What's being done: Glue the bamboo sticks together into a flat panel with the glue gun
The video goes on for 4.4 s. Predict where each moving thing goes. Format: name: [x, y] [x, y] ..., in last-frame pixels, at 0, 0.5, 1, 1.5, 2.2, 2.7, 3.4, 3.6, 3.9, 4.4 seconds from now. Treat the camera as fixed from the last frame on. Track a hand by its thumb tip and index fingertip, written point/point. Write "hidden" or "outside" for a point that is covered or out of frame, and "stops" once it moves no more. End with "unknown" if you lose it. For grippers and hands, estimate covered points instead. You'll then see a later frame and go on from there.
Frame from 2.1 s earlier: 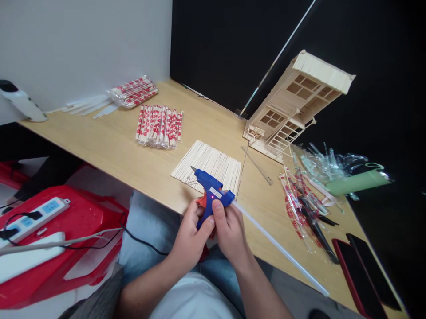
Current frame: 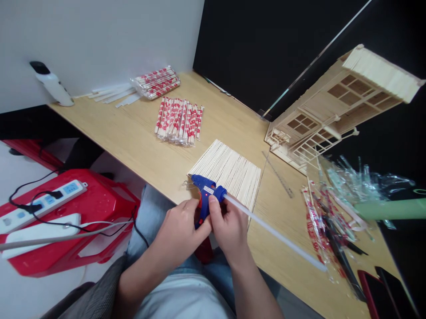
blue hot glue gun: [208, 191] [210, 192] [210, 193] [215, 195] [218, 196] [222, 198] [225, 199] [225, 200] [228, 200] [230, 201]
left hand: [209, 212]/[202, 215] [212, 215]/[204, 220] [211, 215]/[205, 223] [217, 218]/[209, 225] [220, 220]/[213, 227] [225, 221]/[216, 228] [230, 226]/[219, 231] [231, 224]/[221, 231] [232, 224]/[222, 234] [237, 227]/[226, 235]
right hand: [212, 196]/[207, 199] [214, 199]/[209, 202] [215, 200]/[210, 204] [220, 201]/[215, 206] [224, 202]/[217, 206] [228, 204]/[221, 209] [233, 204]/[227, 213] [233, 205]/[227, 213] [234, 205]/[227, 211] [238, 207]/[230, 213]

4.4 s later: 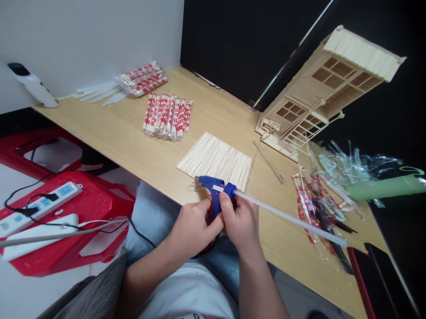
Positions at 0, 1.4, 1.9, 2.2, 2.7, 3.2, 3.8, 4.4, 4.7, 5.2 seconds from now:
blue hot glue gun: [216, 189] [216, 189] [220, 191] [220, 192] [222, 193] [222, 193] [223, 194] [226, 195] stops
left hand: [223, 212]/[213, 220] [222, 211]/[213, 220] [226, 216]/[218, 220] [226, 215]/[218, 223] [228, 217]/[220, 224] [226, 226]/[223, 214] [230, 224]/[221, 223] [233, 226]/[225, 227] [234, 226]/[226, 229] [236, 227]/[231, 228]
right hand: [223, 193]/[217, 200] [222, 192]/[216, 196] [228, 195]/[221, 199] [227, 195]/[219, 200] [231, 197]/[223, 203] [231, 196]/[225, 206] [230, 198]/[224, 203] [234, 198]/[227, 203] stops

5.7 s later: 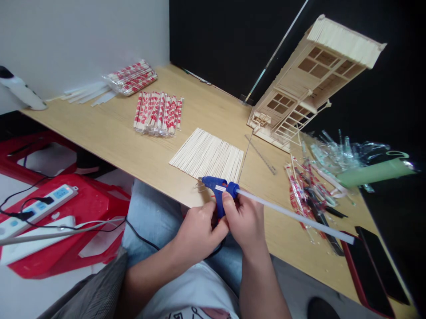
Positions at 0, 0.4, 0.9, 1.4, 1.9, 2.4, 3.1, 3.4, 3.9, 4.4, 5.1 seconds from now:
blue hot glue gun: [220, 189] [222, 189] [222, 190] [225, 192] [227, 193] [229, 194] [233, 193] [242, 198] [246, 188] [241, 186] [247, 189]
left hand: [228, 217]/[223, 219] [229, 219]/[226, 218] [230, 219]/[228, 220] [234, 221]/[228, 223] [235, 222]/[232, 224] [237, 222]/[232, 225] [240, 225]/[234, 224] [245, 228]/[240, 222] [186, 176]/[184, 185] [181, 170]/[176, 181] [181, 171]/[176, 181]
right hand: [226, 192]/[220, 196] [228, 193]/[222, 197] [229, 194]/[224, 199] [232, 195]/[225, 200] [234, 196]/[228, 201] [236, 197]/[228, 199] [241, 197]/[232, 198] [236, 202]/[224, 203] [241, 188]/[234, 203] [234, 183]/[233, 204] [238, 186]/[243, 210]

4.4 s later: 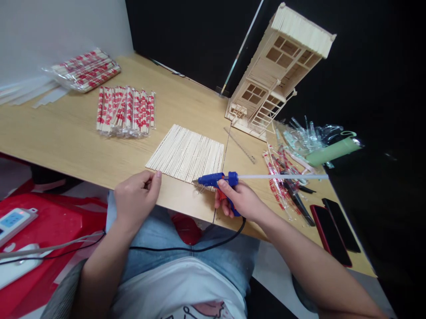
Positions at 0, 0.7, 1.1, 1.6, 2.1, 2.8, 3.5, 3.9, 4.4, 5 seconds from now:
blue hot glue gun: [222, 182] [229, 184] [233, 185] [234, 186] [242, 188] [246, 190] [250, 193] [252, 193] [254, 195] [293, 197]
right hand: [215, 180]/[217, 201] [220, 181]/[227, 204] [224, 183]/[228, 204] [224, 185]/[232, 206] [230, 188]/[239, 209] [235, 188]/[243, 211] [241, 192]/[243, 212] [241, 193]/[247, 214] [242, 195]/[248, 216] [293, 196]/[266, 208]

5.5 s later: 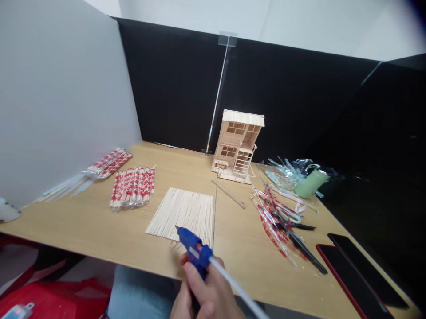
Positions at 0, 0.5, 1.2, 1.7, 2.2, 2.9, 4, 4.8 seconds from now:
blue hot glue gun: [196, 250] [107, 210] [95, 211] [98, 207] stops
flat bamboo stick panel: [183, 215] [183, 215] [183, 215] [183, 215] [183, 215] [187, 206] [190, 197] [188, 195]
right hand: [188, 267]/[186, 259] [187, 250]/[182, 242] [221, 226]/[219, 219] [222, 235]/[222, 219] [223, 205]/[220, 204] [225, 201]/[223, 199] [213, 217]/[216, 197] [206, 212]/[213, 193]

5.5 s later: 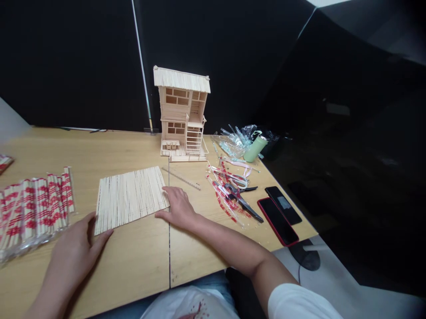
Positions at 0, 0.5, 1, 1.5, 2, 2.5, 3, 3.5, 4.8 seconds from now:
flat bamboo stick panel: [130, 198] [130, 198] [132, 197] [134, 199] [138, 200] [138, 201] [137, 192] [134, 173] [129, 177]
left hand: [111, 226]/[98, 214] [109, 221]/[96, 211] [104, 215]/[94, 207] [105, 216]/[96, 210] [100, 219]/[95, 211] [99, 220]/[96, 215] [94, 222]/[95, 217] [92, 199]/[114, 199] [96, 170]/[103, 171]
right hand: [153, 216]/[160, 189] [157, 197]/[167, 183] [158, 186]/[166, 177] [159, 188]/[164, 183] [160, 185]/[163, 189] [156, 187]/[159, 188] [146, 174]/[151, 177] [133, 155]/[142, 160] [145, 164]/[146, 165]

